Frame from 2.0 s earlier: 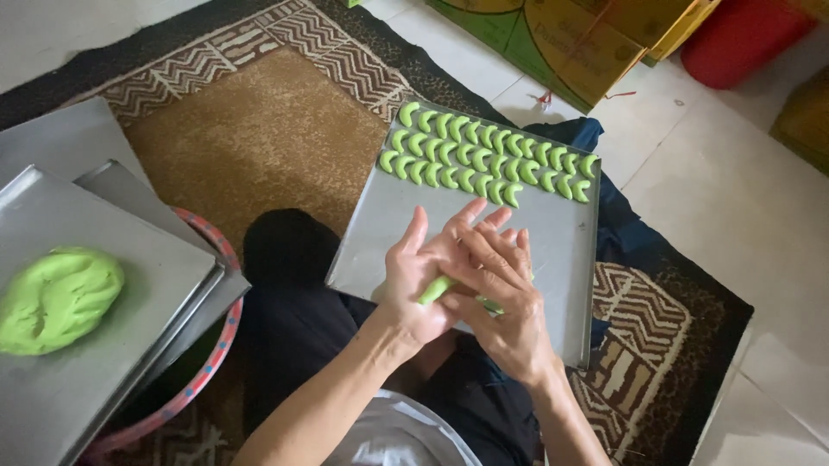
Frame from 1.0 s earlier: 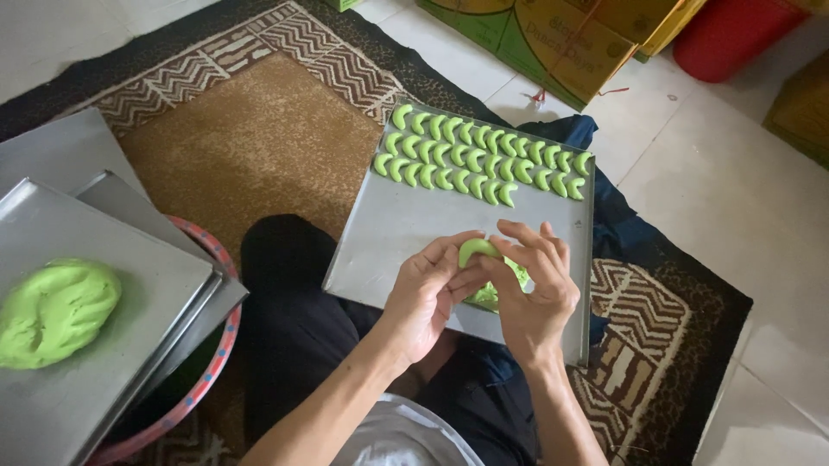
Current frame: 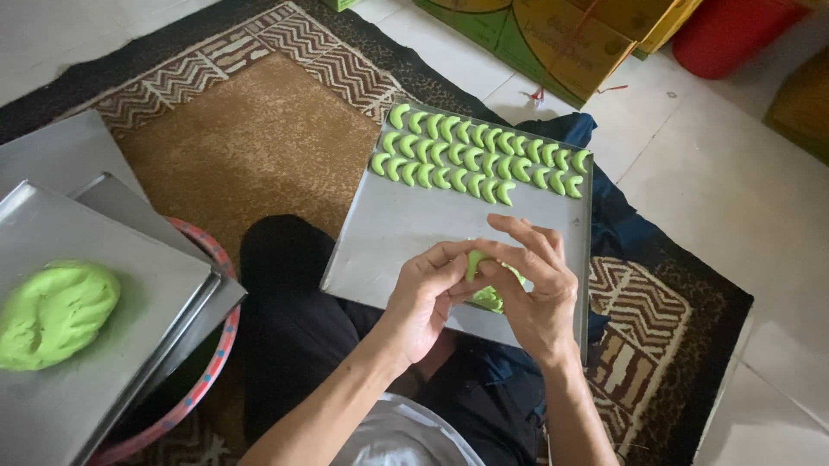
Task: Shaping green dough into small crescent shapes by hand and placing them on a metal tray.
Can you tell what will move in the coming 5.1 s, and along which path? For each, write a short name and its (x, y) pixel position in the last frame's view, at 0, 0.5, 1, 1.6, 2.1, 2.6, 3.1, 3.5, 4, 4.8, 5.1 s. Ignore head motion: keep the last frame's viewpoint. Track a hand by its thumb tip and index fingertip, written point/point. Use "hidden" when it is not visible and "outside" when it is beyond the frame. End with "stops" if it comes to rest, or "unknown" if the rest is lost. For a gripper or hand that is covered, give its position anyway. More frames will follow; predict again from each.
small green dough crescent: (474, 260) (486, 256) (532, 198) (521, 195) stops
left hand: (464, 256)/(480, 246) (471, 257)/(486, 239) (442, 249)/(452, 230) (437, 245)/(448, 228) (437, 244)/(447, 228) (433, 243)/(443, 224) (455, 255)/(447, 212) (459, 261)/(450, 218) (461, 262)/(453, 222) (470, 256)/(477, 219) (482, 258)/(487, 240)
right hand: (478, 260)/(477, 241) (487, 259)/(490, 237) (534, 203)/(536, 184) (527, 193)/(521, 179) (522, 208)/(531, 185) (522, 210)/(529, 180) (455, 279)/(462, 237) (451, 281)/(470, 250) (486, 274)/(489, 255) (508, 260)/(509, 241) (487, 263)/(490, 249)

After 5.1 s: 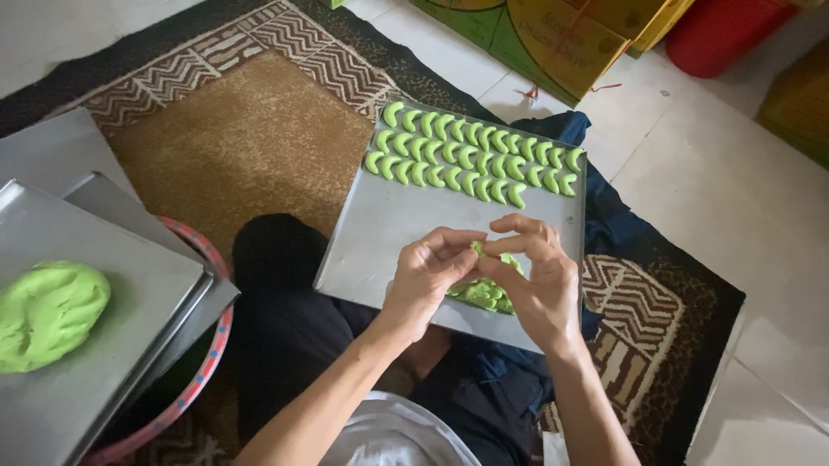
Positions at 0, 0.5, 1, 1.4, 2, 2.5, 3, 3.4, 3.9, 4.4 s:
small green dough crescent: (478, 250) (435, 265) hidden hidden hidden hidden (420, 275) (426, 274) (432, 274) (437, 274)
left hand: (476, 256)/(482, 238) (412, 199)/(462, 181) (382, 194)/(443, 172) (395, 202)/(463, 182) (393, 203)/(459, 181) (374, 198)/(439, 175) (396, 206)/(464, 190) (396, 204)/(464, 188) (398, 214)/(458, 199) (409, 206)/(478, 193)
right hand: (481, 261)/(484, 246) (439, 275)/(431, 253) (412, 362)/(396, 276) (431, 327)/(416, 247) (420, 326)/(411, 252) (422, 359)/(394, 277) (429, 345)/(422, 250) (428, 350)/(412, 258) (435, 328)/(405, 263) (437, 285)/(442, 259)

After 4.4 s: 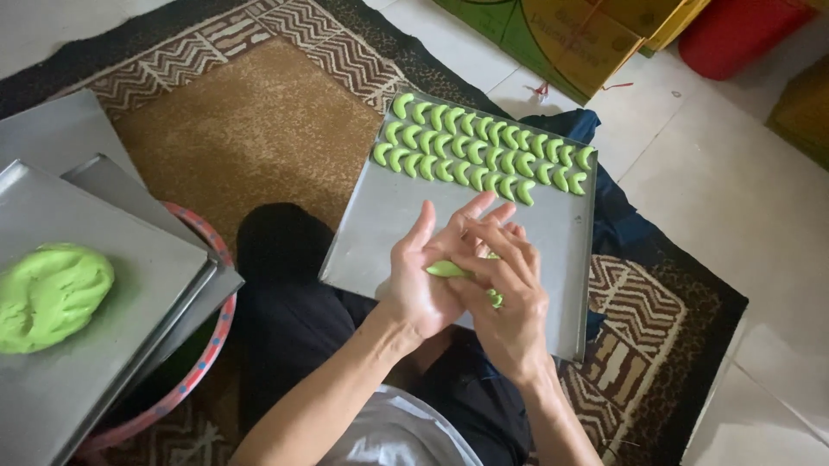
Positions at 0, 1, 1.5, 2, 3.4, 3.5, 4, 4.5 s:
small green dough crescent: (447, 269) (494, 248) (487, 244) (477, 249) (568, 203) (569, 204) (546, 198) (544, 194)
left hand: (420, 200)/(490, 189) (487, 263)/(487, 241) (483, 253)/(486, 233) (464, 242)/(486, 235) (482, 254)/(485, 215) (474, 253)/(477, 218) (471, 250)/(473, 220) (465, 247)/(468, 217)
right hand: (446, 281)/(453, 255) (493, 253)/(505, 239) (484, 250)/(498, 233) (485, 250)/(486, 237) (572, 207)/(579, 196) (571, 209)/(576, 195) (552, 200)/(544, 183) (543, 213)/(548, 202)

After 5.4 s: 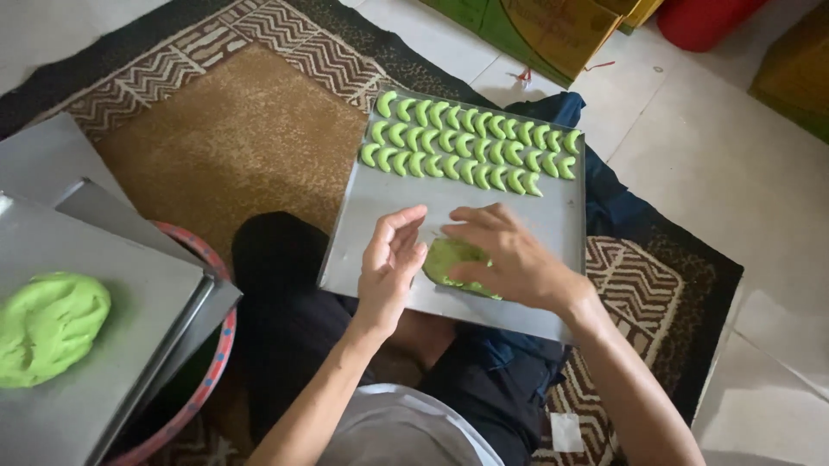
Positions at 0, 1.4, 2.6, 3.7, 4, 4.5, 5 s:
left hand: (428, 243)/(423, 210) (464, 255)/(455, 256) (484, 238)/(487, 221) (382, 194)/(463, 168) (402, 195)/(481, 172) (372, 189)/(445, 153) (393, 204)/(467, 174)
right hand: (448, 278)/(446, 231) (479, 255)/(476, 244) (473, 254)/(481, 229) (434, 322)/(427, 246) (447, 314)/(445, 236) (428, 349)/(421, 271) (434, 320)/(431, 241)

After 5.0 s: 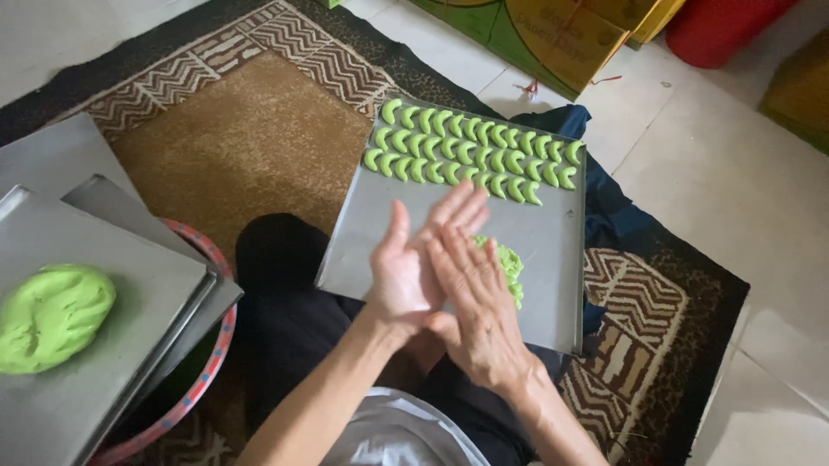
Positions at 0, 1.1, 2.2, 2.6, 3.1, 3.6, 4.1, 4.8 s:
small green dough crescent: hidden hidden (478, 256) (482, 258) (486, 264) (490, 270) (465, 259) (473, 246)
left hand: (395, 207)/(469, 181) (391, 204)/(460, 182) (460, 242)/(490, 235) (467, 247)/(497, 237) (434, 239)/(504, 245) (459, 257)/(494, 236) (471, 259)/(487, 233) (481, 256)/(481, 230)
right hand: (431, 321)/(431, 245) (427, 358)/(424, 270) (456, 278)/(489, 220) (467, 275)/(502, 219) (465, 277)/(470, 273) (464, 282)/(467, 264) (468, 261)/(468, 238) (470, 261)/(489, 231)

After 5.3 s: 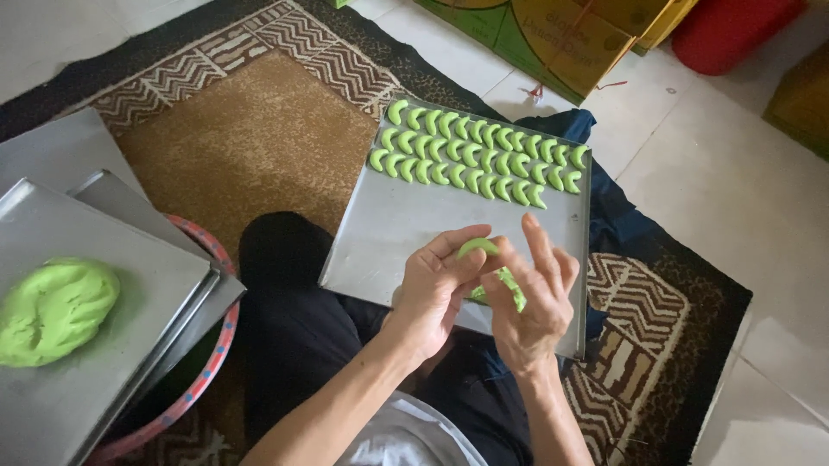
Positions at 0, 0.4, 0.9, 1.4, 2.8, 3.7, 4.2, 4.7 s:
small green dough crescent: (478, 245) (476, 242) (487, 248) (480, 248) (491, 249) (520, 238) (493, 252) (510, 258)
left hand: (483, 257)/(485, 231) (429, 228)/(478, 222) (436, 230)/(497, 225) (461, 245)/(487, 227) (479, 259)/(494, 231) (482, 259)/(490, 229) (481, 265)/(492, 234) (503, 267)/(506, 232)
right hand: (481, 268)/(497, 239) (499, 267)/(509, 225) (482, 253)/(498, 228) (484, 254)/(499, 232) (484, 255)/(509, 223) (509, 242)/(524, 227) (522, 253)/(526, 235) (519, 259)/(516, 242)

